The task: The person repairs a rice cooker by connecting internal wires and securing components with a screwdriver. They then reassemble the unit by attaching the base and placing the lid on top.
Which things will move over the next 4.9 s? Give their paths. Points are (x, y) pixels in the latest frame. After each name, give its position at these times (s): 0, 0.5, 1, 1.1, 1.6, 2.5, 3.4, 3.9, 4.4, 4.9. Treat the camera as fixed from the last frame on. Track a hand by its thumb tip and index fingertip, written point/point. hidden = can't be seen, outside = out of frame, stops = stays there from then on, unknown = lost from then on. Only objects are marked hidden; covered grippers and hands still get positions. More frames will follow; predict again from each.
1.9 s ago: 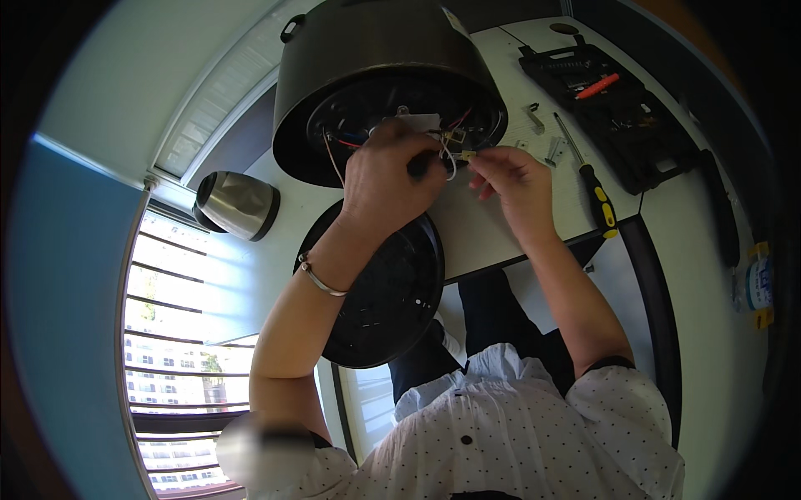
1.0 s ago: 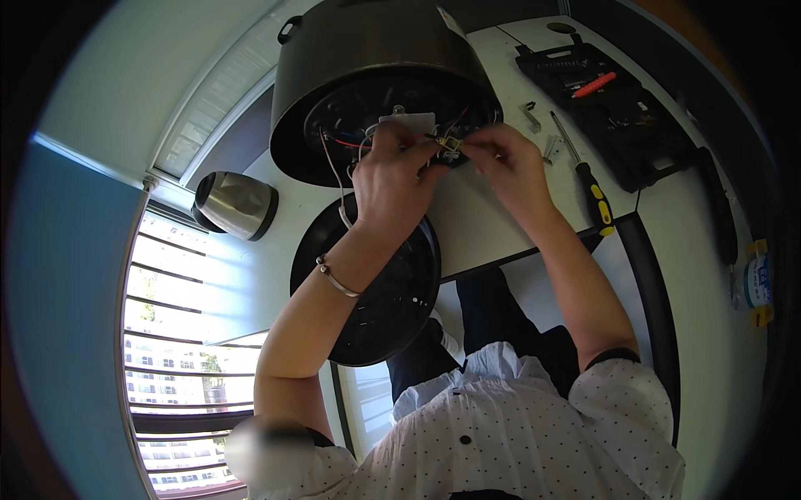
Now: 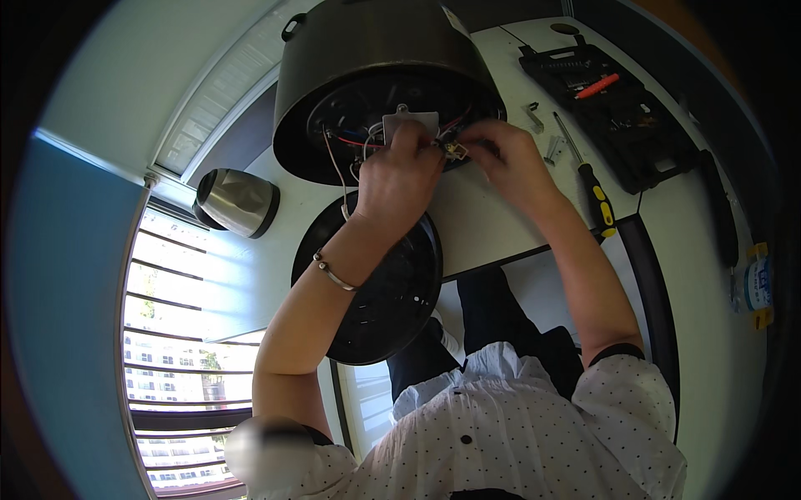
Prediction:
small yellow square plate: (458, 151) (455, 147) (446, 143) (447, 143) (451, 155) (457, 176) (467, 170) (455, 172) (448, 174) (447, 175)
bundle of colored wires: (367, 147) (371, 141) (411, 169) (412, 170) (416, 173) (400, 199) (400, 202) stops
left hand: (437, 164)/(433, 157) (431, 147)/(437, 135) (413, 139)/(421, 131) (413, 140)/(421, 133) (424, 153)/(431, 150) (431, 162)/(434, 157) (430, 158)/(433, 151) (431, 155)/(443, 138) (432, 149)/(443, 137) (437, 148)/(443, 135)
right hand: (468, 149)/(461, 140) (462, 149)/(456, 142) (457, 146)/(453, 143) (457, 146)/(453, 142) (460, 148)/(456, 142) (468, 177)/(457, 170) (477, 172)/(461, 166) (468, 176)/(455, 162) (462, 177)/(454, 166) (457, 180)/(451, 170)

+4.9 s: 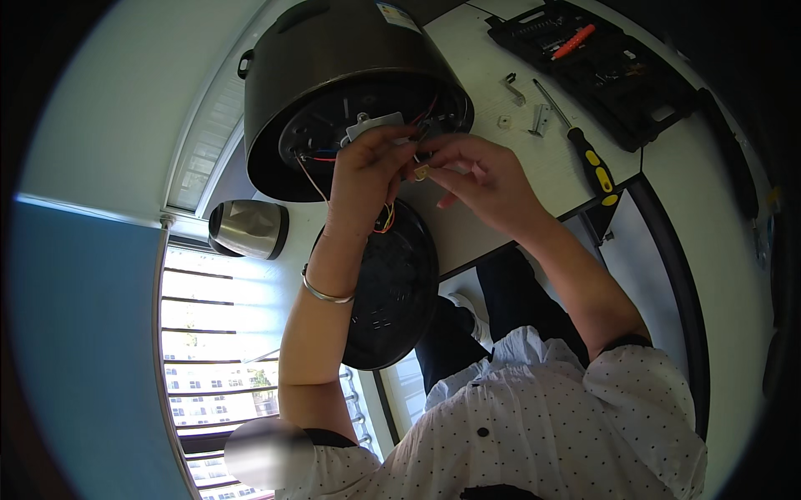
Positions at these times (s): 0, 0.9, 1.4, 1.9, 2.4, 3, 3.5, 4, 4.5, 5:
small yellow square plate: (422, 172) (421, 186) (419, 191) (418, 193) (417, 190) (421, 183) (427, 180) (429, 170) (430, 180) (431, 187)
bundle of colored wires: (387, 212) (386, 215) (385, 214) (384, 219) (385, 215) (387, 212) (388, 213) (386, 208) (384, 210) (322, 164)
left hand: (408, 147)/(414, 131) (410, 153)/(415, 136) (409, 161)/(418, 141) (413, 160)/(417, 140) (410, 157)/(413, 139) (408, 154)/(405, 143) (407, 151)/(406, 142) (414, 151)/(404, 137) (413, 159)/(410, 148) (412, 161)/(415, 152)
right hand: (433, 175)/(426, 166) (434, 189)/(424, 177) (436, 192)/(427, 180) (434, 193)/(431, 185) (432, 192)/(430, 184) (435, 185)/(430, 176) (443, 182)/(434, 170) (443, 171)/(437, 162) (442, 182)/(445, 176) (444, 189)/(448, 179)

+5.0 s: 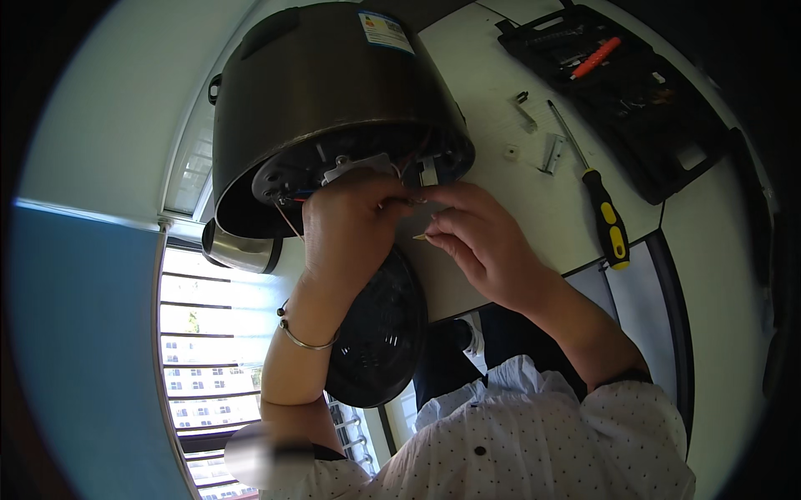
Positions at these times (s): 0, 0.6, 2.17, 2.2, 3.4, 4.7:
bundle of colored wires: (300, 210) (321, 205) (325, 202) (325, 201) (317, 214) (311, 242)
left hand: (401, 205)/(404, 194) (399, 213)/(397, 201) (394, 217)/(400, 202) (394, 215)/(401, 200) (392, 224)/(404, 205) (400, 225)/(396, 210)

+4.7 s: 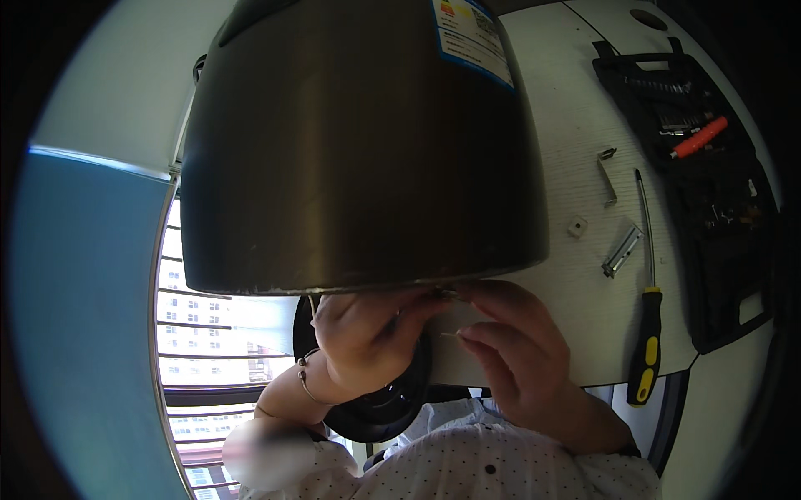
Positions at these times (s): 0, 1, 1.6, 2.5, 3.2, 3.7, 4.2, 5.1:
small yellow square plate: (451, 334) (451, 339) (453, 333) (456, 328) (454, 332) (456, 335) (457, 336) (468, 316)
square metal wire terminal: (447, 294) hidden (447, 291) (449, 280) (456, 286) (456, 290) (455, 294) (474, 265)
bundle of colored wires: (314, 306) hidden (388, 314) (332, 282) (327, 291) hidden hidden (349, 263)
left hand: (425, 298)/(425, 288) (416, 302)/(425, 305) (438, 304)/(428, 288) (444, 292)/(431, 281) (434, 294)/(439, 285) (428, 295)/(432, 289) (435, 293)/(444, 284) (460, 282)/(458, 259)
right hand: (468, 341)/(476, 322) (476, 350)/(479, 325) (476, 340)/(481, 319) (473, 338)/(479, 325) (473, 340)/(482, 326) (479, 341)/(482, 318) (474, 344)/(484, 327) (481, 318)/(485, 312)

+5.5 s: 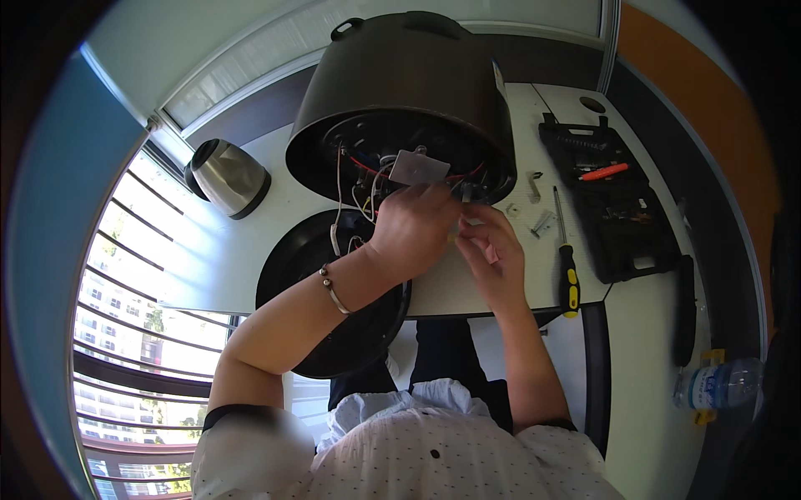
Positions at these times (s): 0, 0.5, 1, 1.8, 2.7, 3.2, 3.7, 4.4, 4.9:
small yellow square plate: (452, 237) (456, 233) (457, 231) (459, 231) (455, 234) (463, 232) (464, 243) (466, 257) (466, 257)
square metal wire terminal: (464, 212) (462, 203) (464, 211) (463, 202) (440, 185) (446, 194) (446, 198) (448, 195) (444, 192)
bundle of colored wires: (368, 199) (368, 196) (371, 198) (367, 198) (393, 221) (390, 236) stops
left hand: (450, 217)/(459, 209) (454, 210)/(456, 197) (456, 210)/(454, 204) (457, 209)/(456, 191) (428, 192)/(430, 194) (433, 193)/(433, 204) (438, 195)/(434, 206) (434, 190)/(434, 200) (431, 191)/(430, 202)
right hand: (459, 243)/(462, 233) (462, 240)/(463, 233) (464, 238)/(465, 229) (466, 239)/(465, 231) (462, 240)/(461, 232) (468, 237)/(467, 230) (470, 254)/(472, 252) (460, 212)/(458, 196) (451, 202)/(445, 192)

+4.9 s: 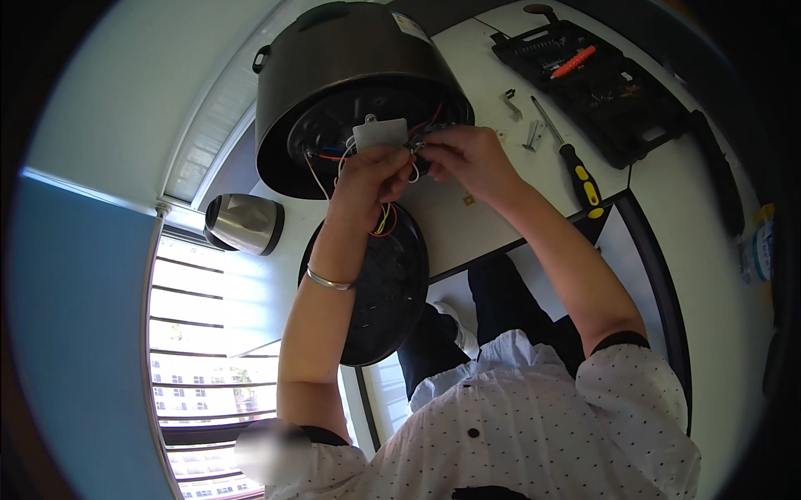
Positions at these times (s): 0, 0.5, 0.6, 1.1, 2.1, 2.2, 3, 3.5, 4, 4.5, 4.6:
square metal wire terminal: (416, 147) (416, 144) (419, 144) (419, 144) (432, 149) (425, 151) (420, 152) (444, 140) (461, 140) (467, 133) (467, 133)
bundle of colored wires: (383, 212) (342, 169) (341, 167) (342, 172) (362, 173) (358, 171) (351, 167) (376, 177) (391, 180) stops
left hand: (402, 152)/(407, 162) (406, 154)/(409, 160) (407, 154)/(410, 159) (408, 156)/(409, 161) (414, 160)/(416, 152) (411, 164)/(413, 155) (405, 164)/(406, 160) (421, 177)/(412, 156) (421, 271)/(417, 250) (398, 382)/(385, 347) (392, 387)/(379, 350)
right hand: (426, 154)/(418, 147) (426, 153)/(418, 149) (427, 154)/(419, 150) (425, 152)/(420, 150) (431, 157)/(431, 147) (428, 159)/(429, 149) (423, 159)/(426, 154) (436, 153)/(438, 142) (466, 154)/(462, 144) (472, 209)/(468, 198) (481, 207)/(478, 196)

